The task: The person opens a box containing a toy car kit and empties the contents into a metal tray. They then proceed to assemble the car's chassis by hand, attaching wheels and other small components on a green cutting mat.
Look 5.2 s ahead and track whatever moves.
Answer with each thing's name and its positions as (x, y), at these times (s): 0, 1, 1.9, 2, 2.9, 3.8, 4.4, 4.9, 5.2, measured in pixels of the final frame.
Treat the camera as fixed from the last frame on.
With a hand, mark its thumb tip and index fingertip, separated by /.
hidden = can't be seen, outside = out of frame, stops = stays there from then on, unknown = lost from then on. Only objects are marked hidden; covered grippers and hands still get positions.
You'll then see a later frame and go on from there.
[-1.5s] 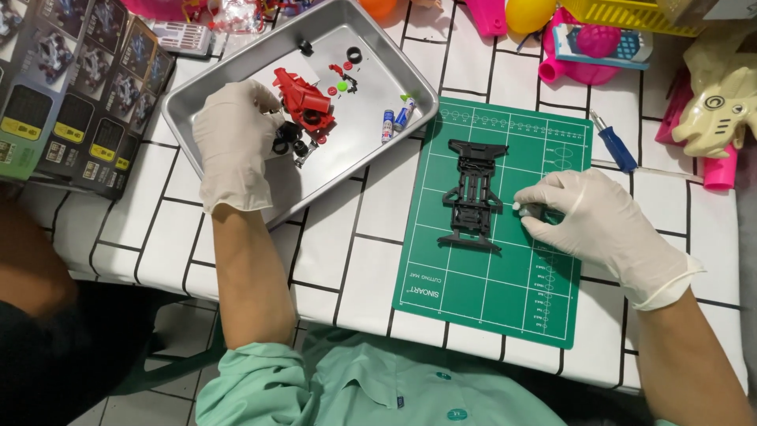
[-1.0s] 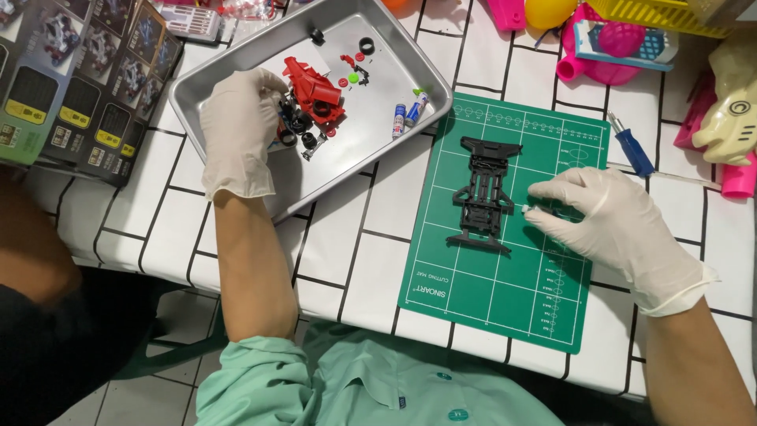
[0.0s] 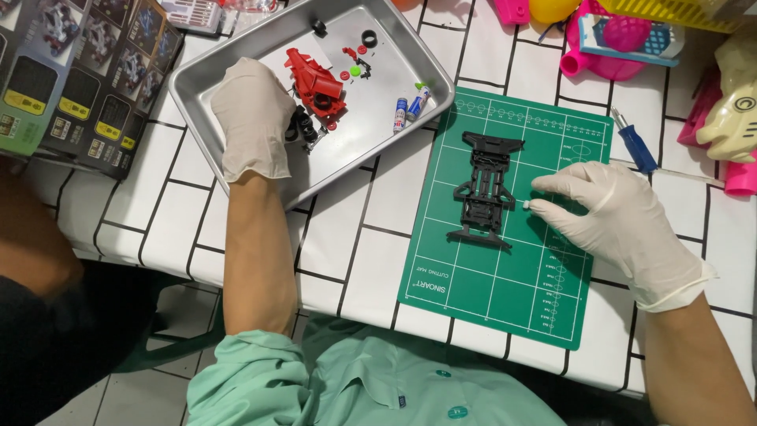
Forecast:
thin metal axle: hidden (448, 143) (506, 205) (519, 201) (539, 186) (513, 198) stops
black toy wheel: (310, 134) (310, 134) (310, 134) (310, 134) hidden (500, 190) (500, 192) (503, 196) (503, 199)
left hand: (260, 99)/(258, 88) (435, 139)/(441, 128) (504, 215)/(481, 199) (481, 184)/(446, 168) (305, 138)/(320, 129) (503, 199)/(519, 171) (502, 205)/(518, 176) (499, 202)/(519, 178) (499, 200)/(523, 186)
right hand: (530, 209)/(537, 188) (527, 202)/(537, 174) (517, 210)/(508, 199) (530, 199)/(522, 193) (553, 186)/(540, 186) (525, 195)/(515, 197) (522, 197)/(511, 201) (525, 208)/(509, 217) (524, 207)/(509, 218)

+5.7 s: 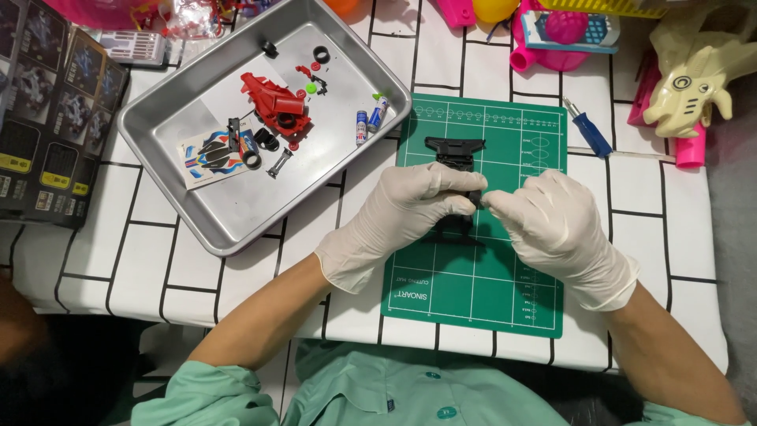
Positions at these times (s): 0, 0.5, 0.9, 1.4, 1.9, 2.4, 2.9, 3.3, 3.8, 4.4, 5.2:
black toy wheel: (474, 198) (476, 198) (475, 196) (478, 196) (478, 203) (478, 197) (478, 204) (480, 214) (478, 198) (475, 205) (477, 210)
left hand: (476, 211)/(480, 177) (479, 207)/(491, 178) (474, 208)/(482, 173) (479, 204)/(482, 173) (480, 214)/(490, 182) (481, 212)/(484, 177) (482, 212)/(494, 178) (481, 218)/(496, 189) (481, 211)/(483, 173) (479, 219)/(483, 185) (474, 214)/(495, 213)
right hand: (497, 195)/(487, 201) (491, 201)/(481, 205) (487, 201)/(476, 203) (508, 191)/(496, 202) (495, 209)/(480, 218) (499, 198)/(487, 201) (491, 211)/(477, 224) (495, 222)/(470, 229) (485, 204)/(479, 215) (491, 207)/(472, 212) (489, 212)/(478, 231)

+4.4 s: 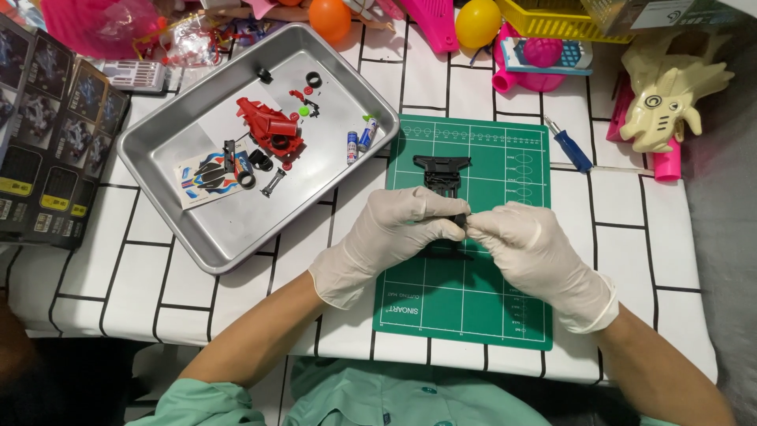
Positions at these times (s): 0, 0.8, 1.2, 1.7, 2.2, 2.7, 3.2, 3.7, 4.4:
black toy wheel: (459, 220) (460, 224) (458, 216) (458, 214) (460, 220) (460, 212) (460, 218) (462, 217) (474, 206)
left hand: (465, 233)/(466, 201) (458, 228)/(477, 227) (464, 233)/(465, 201) (464, 223)/(464, 194) (465, 229)/(481, 207) (464, 226)/(463, 190) (464, 230)/(473, 198) (466, 228)/(477, 195) (299, 139)/(293, 130)
right hand: (476, 221)/(458, 227) (474, 226)/(464, 245) (487, 215)/(456, 209) (481, 206)/(474, 209) (477, 220)/(467, 242) (487, 209)/(465, 213) (474, 219)/(462, 239) (461, 225)/(458, 228) (474, 211)/(469, 218)

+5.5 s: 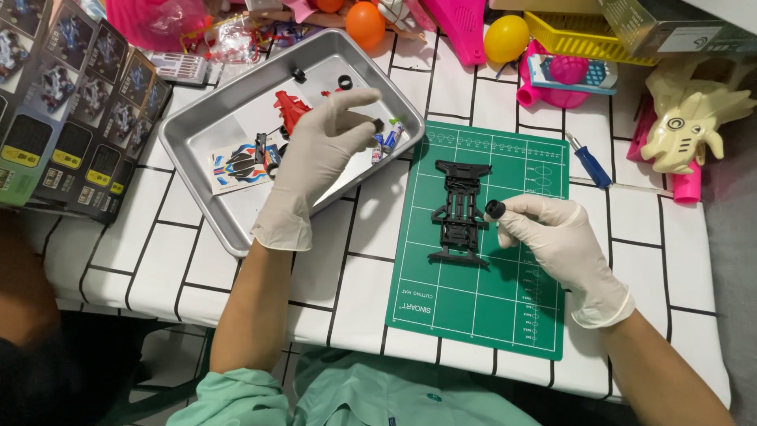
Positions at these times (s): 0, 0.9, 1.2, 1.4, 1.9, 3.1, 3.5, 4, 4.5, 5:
black toy wheel: (494, 209) (487, 220) (484, 220) (484, 220) (481, 222) (482, 226) (483, 224) (482, 226) (481, 225) (483, 219)
small black plastic piece: (377, 125) (476, 212) hidden hidden hidden hidden hidden hidden hidden hidden
left hand: (372, 132)/(377, 103) (479, 225)/(490, 192) (482, 232)/(491, 196) (482, 233)/(490, 197) (484, 239)/(489, 199) (481, 239)/(486, 204) (482, 236)/(486, 202) (482, 238)/(489, 205) (481, 237)/(486, 205) (484, 225)/(490, 192)
right hand: (498, 213)/(490, 222) (492, 226)/(484, 232) (493, 224)/(484, 228) (492, 226)/(484, 227) (492, 228)/(483, 227) (494, 230)/(487, 230) (494, 227)/(485, 228) (495, 230)/(486, 230) (495, 228)/(482, 231) (498, 221)/(486, 225)

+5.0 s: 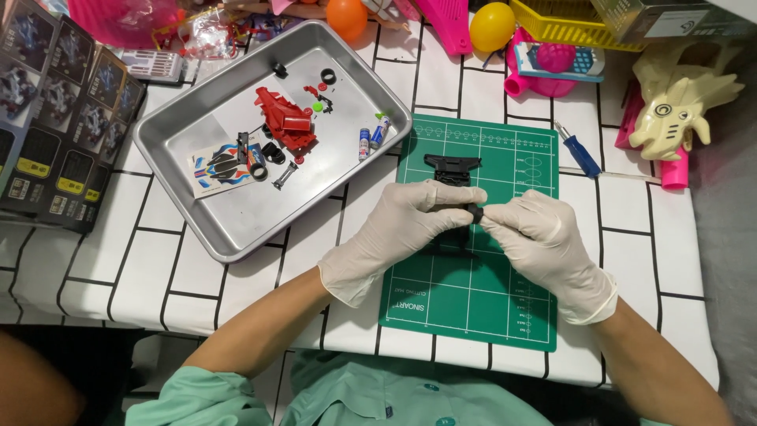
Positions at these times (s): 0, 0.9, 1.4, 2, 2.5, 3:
left hand: (475, 220)/(480, 186) (479, 219)/(485, 191) (481, 223)/(485, 189) (476, 220)/(481, 186) (480, 227)/(484, 188) (479, 239)/(481, 197)

